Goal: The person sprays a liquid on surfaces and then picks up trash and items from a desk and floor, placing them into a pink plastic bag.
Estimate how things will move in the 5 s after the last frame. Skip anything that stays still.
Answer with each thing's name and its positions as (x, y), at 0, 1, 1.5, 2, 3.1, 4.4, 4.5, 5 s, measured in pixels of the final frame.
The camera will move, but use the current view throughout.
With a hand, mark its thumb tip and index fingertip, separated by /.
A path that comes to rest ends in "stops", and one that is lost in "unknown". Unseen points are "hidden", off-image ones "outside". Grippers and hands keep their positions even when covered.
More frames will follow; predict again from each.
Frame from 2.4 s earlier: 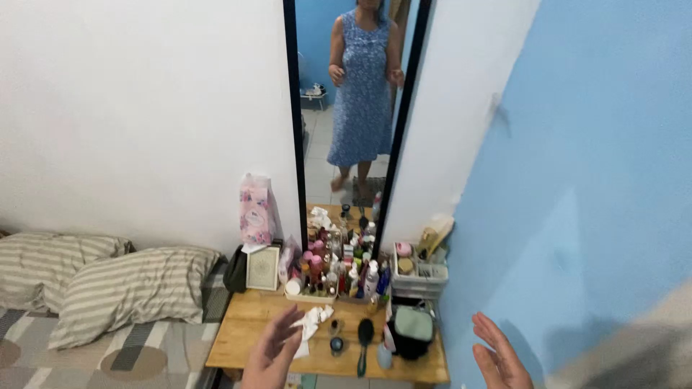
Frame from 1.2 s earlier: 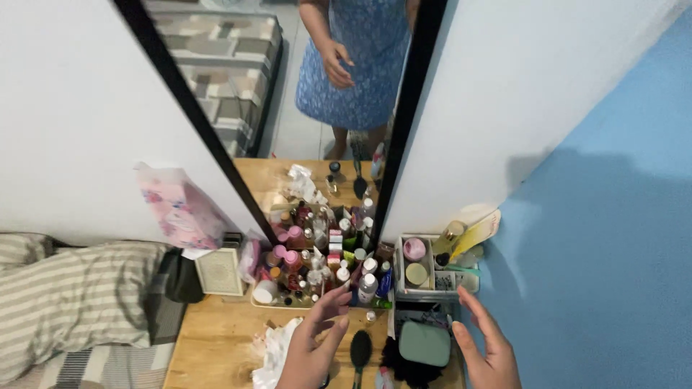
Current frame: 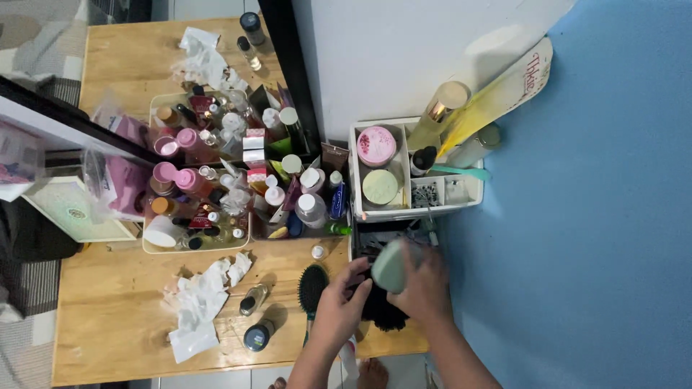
mint green case: (394, 266) (435, 348) (434, 330) (428, 332) (455, 357) hidden hidden hidden
black fluffy cloth: (384, 310) (384, 310) (384, 310) (384, 310) (438, 322) (430, 332) stops
blue spray bottle with pink nozzle: (349, 357) (349, 357) (349, 357) (349, 357) (349, 357) (345, 346) (339, 340) (322, 329)
left hand: (369, 283)/(366, 262) (424, 360)/(406, 325) (424, 352)/(409, 318) (416, 362)/(402, 332) (431, 352)/(433, 342) (354, 363)/(350, 331) (350, 355)/(347, 328) (320, 345)/(326, 314)
right hand: (391, 297)/(404, 236) (450, 360)/(454, 359) (451, 349)/(449, 343) (440, 355)/(447, 347) (459, 371)/(440, 361) (344, 347)/(357, 336) (341, 341)/(354, 331) (304, 264)/(305, 255)

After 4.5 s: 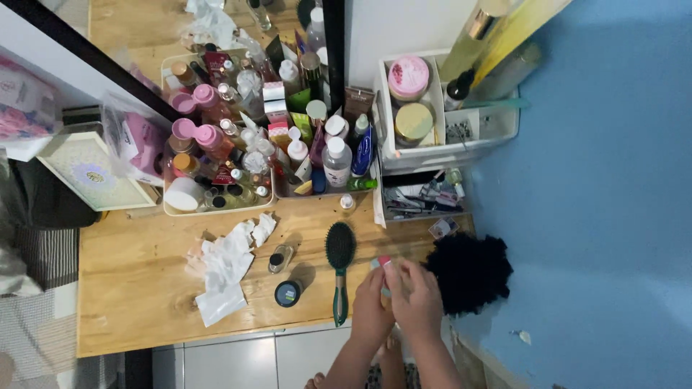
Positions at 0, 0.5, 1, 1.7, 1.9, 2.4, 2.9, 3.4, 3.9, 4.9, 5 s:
blue spray bottle with pink nozzle: (385, 273) (364, 270) (371, 270) stops
small bottle with white cap: (347, 203) (342, 211) (361, 196) (355, 189) (353, 188) (341, 190) stops
clear perfume bottle with black cap: (280, 258) (280, 258) (280, 258) (280, 258) (280, 258) (295, 254) (275, 249) (265, 214) (245, 214) (228, 205) (228, 205)
left hand: (396, 291)/(390, 266) (362, 288)/(365, 257) (362, 214)/(345, 189) (360, 208)/(347, 196) (356, 212)/(343, 196) (287, 248)/(274, 230) (259, 261)/(252, 244) (268, 230)/(262, 210) (265, 246)/(243, 219) (267, 252)/(253, 227) (268, 257)/(256, 231)
right hand: (387, 275)/(398, 266) (338, 211)/(338, 203) (365, 192)/(368, 182) (355, 201)/(356, 172) (360, 205)/(358, 177) (299, 250)/(286, 235) (279, 256)/(273, 240) (264, 223)/(264, 203) (265, 220)/(253, 207) (276, 264)/(277, 254) (277, 305)/(283, 274)

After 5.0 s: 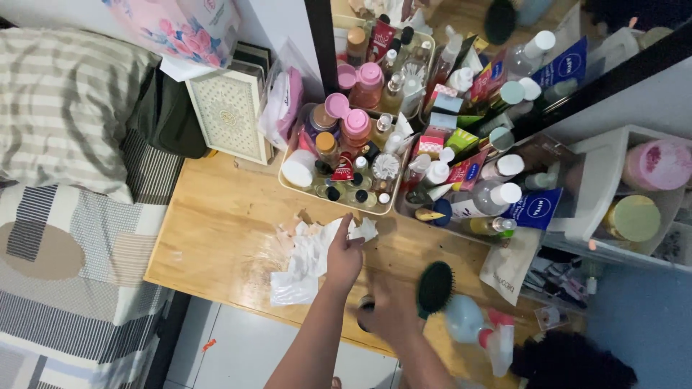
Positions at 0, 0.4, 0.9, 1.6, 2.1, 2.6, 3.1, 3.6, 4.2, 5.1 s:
blue spray bottle with pink nozzle: (480, 327) (480, 327) (480, 327) (480, 327) (480, 327) (480, 327) (480, 327) (480, 327) (480, 327) (457, 315)
small dark round jar: (367, 313) (375, 274) (420, 207) (414, 200) (402, 198) stops
green hairbrush: (430, 299) (430, 299) (430, 299) (430, 299) (425, 283) (420, 233) (434, 233) (449, 199) stops
left hand: (353, 249)/(349, 214) (354, 249)/(354, 223) (405, 240)/(406, 221) (396, 239)/(402, 207) (382, 283)/(392, 264) (405, 263)/(406, 244) (404, 258)/(398, 227) (432, 216)/(426, 184) (411, 250)/(403, 209) (450, 338)/(439, 309)
right hand: (351, 308)/(367, 277) (368, 287)/(375, 257) (406, 214)/(433, 190) (413, 224)/(416, 205) (408, 286)/(444, 260) (411, 256)/(429, 228) (411, 248)/(454, 225) (437, 217)/(472, 195) (430, 245)/(469, 224) (456, 327)/(466, 314)

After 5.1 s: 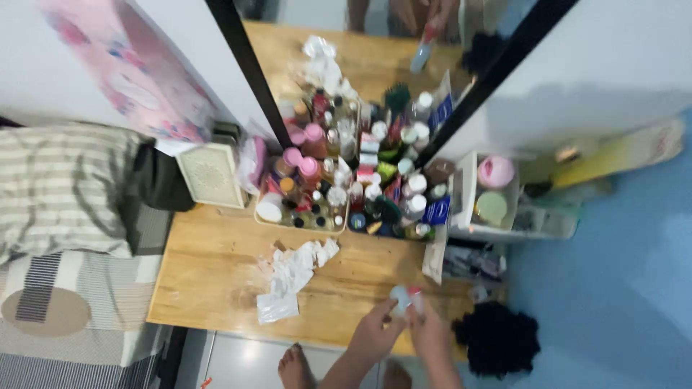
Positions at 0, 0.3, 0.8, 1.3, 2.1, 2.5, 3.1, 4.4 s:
blue spray bottle with pink nozzle: (408, 301) (371, 302) outside outside outside outside outside outside
left hand: (402, 317)/(393, 299) (381, 306)/(377, 289) (155, 367)/(222, 348) outside outside outside outside outside
right hand: (410, 312)/(418, 301) (369, 313)/(377, 284) outside/(213, 341) outside outside outside outside outside

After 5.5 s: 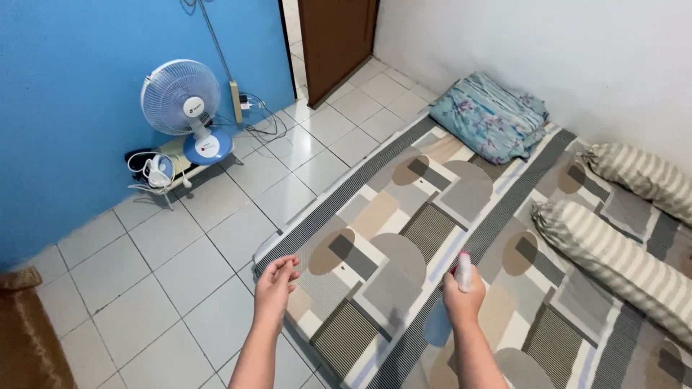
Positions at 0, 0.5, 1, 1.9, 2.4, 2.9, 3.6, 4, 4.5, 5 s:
blue spray bottle with pink nozzle: (450, 300) (397, 257) (360, 226) (346, 123) (385, 112) (437, 74) (488, 68) (531, 66) (565, 59) (606, 85)
left hand: (289, 262)/(295, 260) (245, 198)/(253, 196) (251, 142)/(258, 145) (292, 37)/(298, 42) (356, 33)/(360, 39) (418, 20)/(421, 26) (490, 8)/(493, 13) (540, 6)/(541, 12) (606, 15)/(607, 21) (663, 32)/(664, 41)
right hand: (448, 274)/(451, 271) (401, 230)/(406, 227) (367, 207)/(372, 205) (359, 109)/(369, 105) (396, 104)/(404, 103) (446, 67)/(451, 65) (503, 63)/(506, 64) (547, 62)/(549, 65) (583, 57)/(588, 58) (626, 81)/(631, 84)

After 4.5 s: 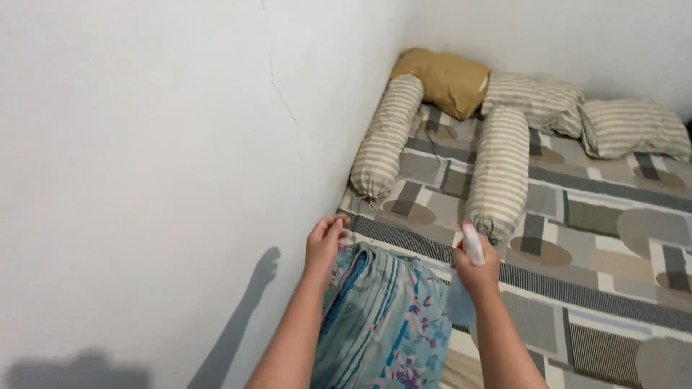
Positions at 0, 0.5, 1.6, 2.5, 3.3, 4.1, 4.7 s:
blue spray bottle with pink nozzle: (467, 274) (465, 215) (463, 127) (500, 125) (445, 195) (434, 261) (486, 371)
left hand: (339, 222)/(345, 220) (367, 155)/(369, 154) (403, 117)/(398, 108) (403, 98)/(398, 90) (399, 157)/(397, 152) (357, 236)/(356, 223) (407, 287)/(408, 274)
right hand: (458, 249)/(461, 243) (459, 195)/(461, 189) (460, 112)/(462, 110) (499, 107)/(502, 104) (441, 182)/(441, 174) (429, 246)/(429, 238) (479, 341)/(479, 333)

